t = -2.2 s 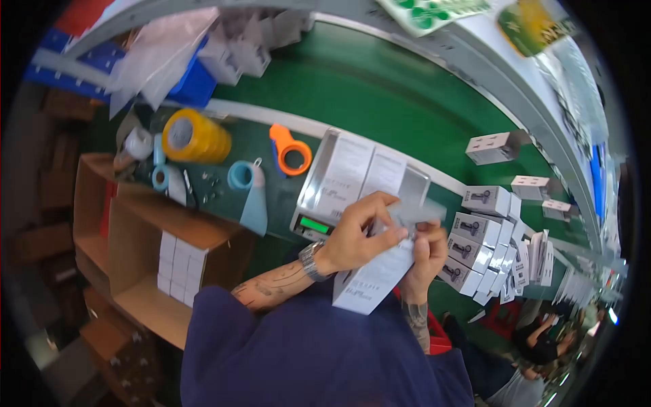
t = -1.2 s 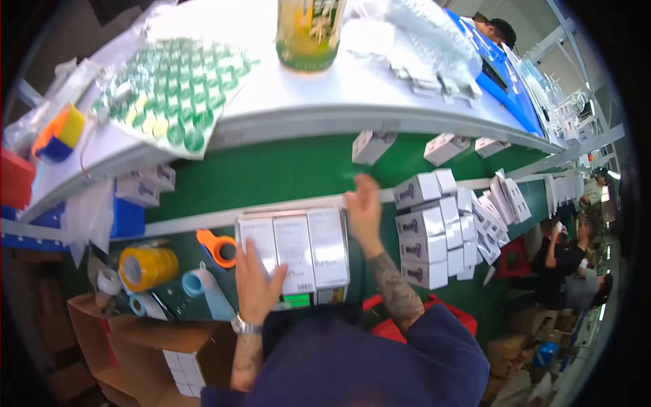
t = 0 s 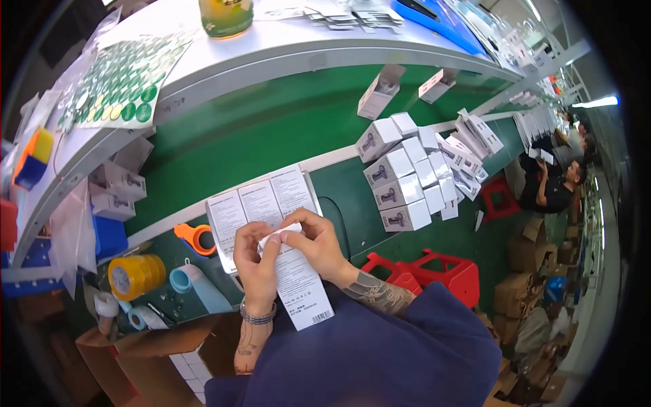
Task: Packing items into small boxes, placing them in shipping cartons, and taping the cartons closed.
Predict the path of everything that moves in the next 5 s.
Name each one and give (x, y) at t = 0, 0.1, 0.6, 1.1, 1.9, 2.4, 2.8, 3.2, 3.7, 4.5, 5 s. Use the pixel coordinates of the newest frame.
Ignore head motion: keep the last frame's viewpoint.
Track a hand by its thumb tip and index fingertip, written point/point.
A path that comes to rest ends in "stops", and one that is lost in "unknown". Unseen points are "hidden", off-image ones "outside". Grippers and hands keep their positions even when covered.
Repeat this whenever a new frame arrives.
pair of small white product boxes: (277, 201) (277, 201) (277, 201) (277, 201) (277, 201) (277, 201) (277, 201) (277, 201) (277, 201) (277, 201) (303, 193)
small white product box: (299, 282) (299, 284) (231, 220) (230, 215) (230, 215) (230, 215) (230, 215) (230, 215) (228, 216) (156, 374) (141, 370)
small white product box: (378, 97) (378, 97) (378, 97) (341, 189) (317, 288) (311, 225) (282, 200) (282, 200) (271, 201) (151, 353) (137, 360)
left hand: (277, 245)/(261, 233) (278, 251)/(262, 230) (229, 225)/(208, 200) (344, 235)/(303, 209) (304, 252)/(296, 225) (251, 281)/(234, 260) (188, 330)/(178, 322) (200, 290)/(196, 275) (249, 220)/(228, 217) (175, 365)/(173, 362) (154, 360)/(147, 354)
right hand: (286, 244)/(285, 236) (290, 255)/(283, 244) (386, 91)/(396, 94) (372, 183)/(363, 160) (314, 254)/(312, 241) (310, 198)/(303, 173) (343, 177)/(339, 162) (355, 191)/(346, 183) (294, 198)/(294, 190) (159, 352)/(145, 343) (304, 189)/(327, 171)

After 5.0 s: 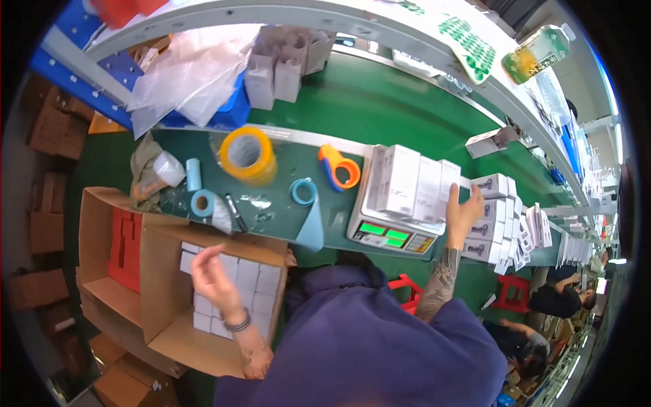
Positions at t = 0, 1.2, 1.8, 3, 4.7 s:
small white product box: (400, 181) (182, 316) hidden hidden hidden
pair of small white product boxes: (436, 190) (182, 277) hidden hidden hidden
brown shipping carton: (216, 297) (216, 297) (217, 296) (238, 326) (239, 328)
orange and blue tape dispenser: (339, 168) (339, 168) (339, 168) (339, 168) (304, 230)
left hand: (217, 260)/(213, 249) (183, 338)/(173, 335) (239, 354)/(231, 353) (243, 333)/(228, 319) (225, 340)/(208, 328)
right hand: (455, 188)/(472, 186) (179, 270)/(177, 264) (254, 239)/(251, 225) (218, 330)/(222, 326) (327, 223)/(321, 216)

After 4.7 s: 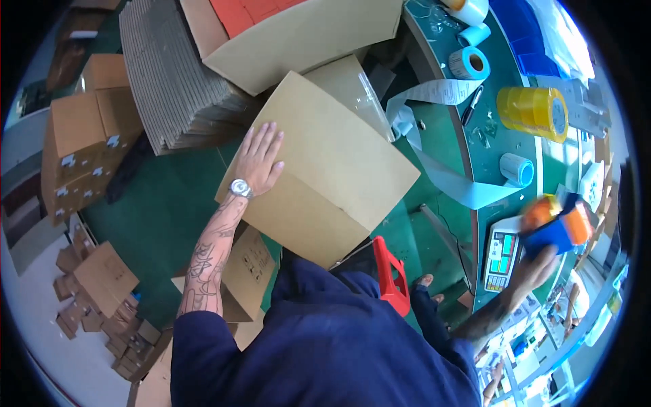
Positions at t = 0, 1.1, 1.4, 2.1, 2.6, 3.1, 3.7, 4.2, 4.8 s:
brown shipping carton: (317, 168) (310, 170) (310, 170) (324, 172) (313, 177) (352, 192) (346, 182) (329, 175) (329, 175)
orange and blue tape dispenser: (554, 226) (332, 204) (336, 207) (328, 200) (400, 261) (381, 229) (375, 276) (308, 302) (320, 288)
twisted scrap of tape: hidden hidden hidden hidden hidden hidden hidden (316, 223) (339, 245)
left hand: (282, 160)/(282, 130) (258, 149)/(265, 148) (240, 122)/(243, 121) (255, 109)/(258, 124) (245, 101)/(245, 117) (343, 187)/(356, 174) (339, 225)/(340, 212) (332, 290)/(332, 286) (342, 283)/(341, 280)
right hand: (552, 237)/(546, 222) (327, 211)/(340, 221) (333, 207)/(348, 220) (330, 203)/(348, 215) (403, 267)/(413, 269) (384, 231)/(396, 236) (381, 271)/(376, 281) (315, 305)/(300, 307) (322, 297)/(317, 303)

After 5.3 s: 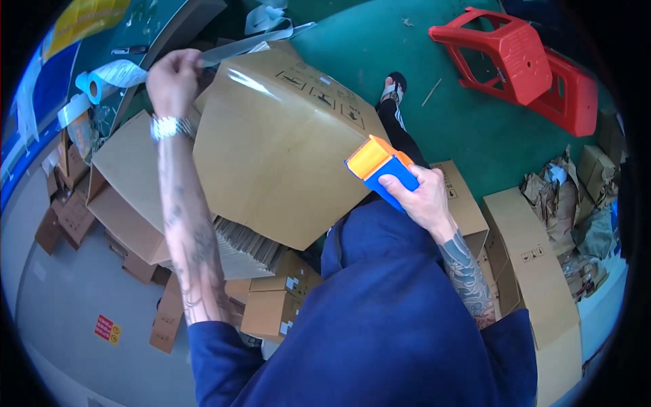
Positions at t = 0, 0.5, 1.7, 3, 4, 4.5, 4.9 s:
brown shipping carton: (285, 148) (282, 148) (300, 156) (264, 170) stops
orange and blue tape dispenser: (382, 170) (373, 166) (294, 177) (281, 170) (293, 263) (284, 239) (282, 232)
left hand: (203, 60)/(209, 58) (205, 51)/(210, 55) (238, 45)/(228, 47) (276, 246)/(267, 235) (270, 257)/(274, 255) (195, 187)/(197, 184) (197, 177)/(198, 177)
right hand: (376, 180)/(392, 188) (372, 173)/(381, 177) (310, 190)/(306, 185) (321, 173)/(304, 145) (299, 279)/(308, 270) (287, 247)/(298, 245) (284, 239)/(295, 237)

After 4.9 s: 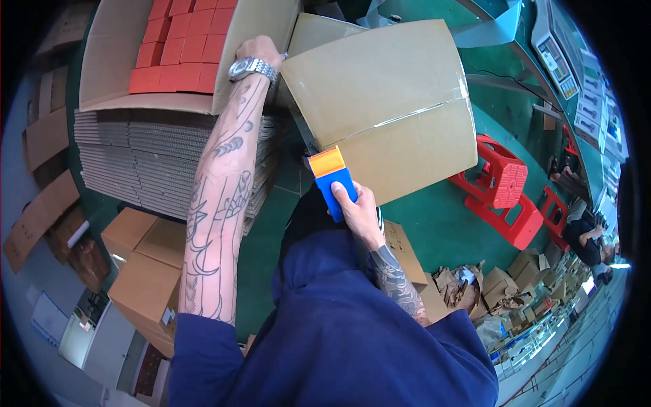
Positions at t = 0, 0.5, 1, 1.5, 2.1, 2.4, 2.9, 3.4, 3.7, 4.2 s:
brown shipping carton: (381, 112) (380, 116) (387, 140) (362, 111) (381, 108) (378, 105) (374, 113) stops
orange and blue tape dispenser: (333, 180) (330, 184) (362, 233) (422, 266) (505, 132) (526, 107) hidden outside stops
left hand: (275, 56)/(268, 58) (291, 59)/(270, 47) (317, 52)/(283, 38) (252, 50)/(252, 40) (288, 159)/(278, 154) (309, 199)/(307, 192) (302, 229)/(300, 215) (491, 75)/(469, 57) (497, 10)/outside (501, 33)/(498, 24)
right hand: (334, 188)/(334, 195) (333, 190)/(335, 203) (363, 240)/(365, 249) (425, 263)/(416, 273) (504, 142)/(500, 142) (525, 115)/(521, 116) unknown

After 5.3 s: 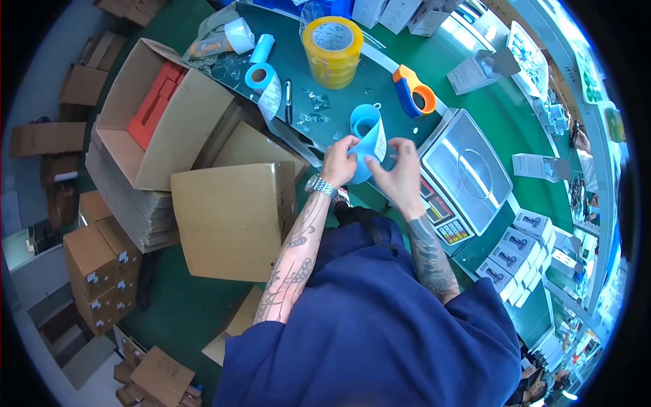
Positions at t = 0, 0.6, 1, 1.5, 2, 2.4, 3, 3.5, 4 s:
thick blue-backed label roll: (260, 77) (260, 77) (260, 77) (275, 79) (267, 81) (258, 78) (248, 82) (250, 86) (256, 87)
large white label: (380, 142) (426, 111) (261, 258) (258, 217) (254, 222) (256, 276) (272, 293) (283, 296) (264, 309)
black marker pen: (288, 102) (288, 102) (288, 102) (293, 94) (324, 171) (322, 130) (314, 164) (335, 167) (375, 155)
left hand: (350, 156)/(358, 146) (350, 155)/(352, 139) (307, 125)/(305, 114) (276, 124)/(269, 110) (282, 129)/(277, 123) (286, 140)/(282, 129) (311, 176)/(313, 164) (323, 181)/(324, 169) (288, 174)/(283, 160)
right hand: (373, 160)/(390, 147) (443, 117)/(447, 111) (294, 276)/(279, 268) (293, 102)/(303, 90) (321, 183)/(319, 182) (303, 136)/(307, 139) (320, 153)/(321, 137) (340, 166)/(336, 158) (357, 153)/(359, 151)

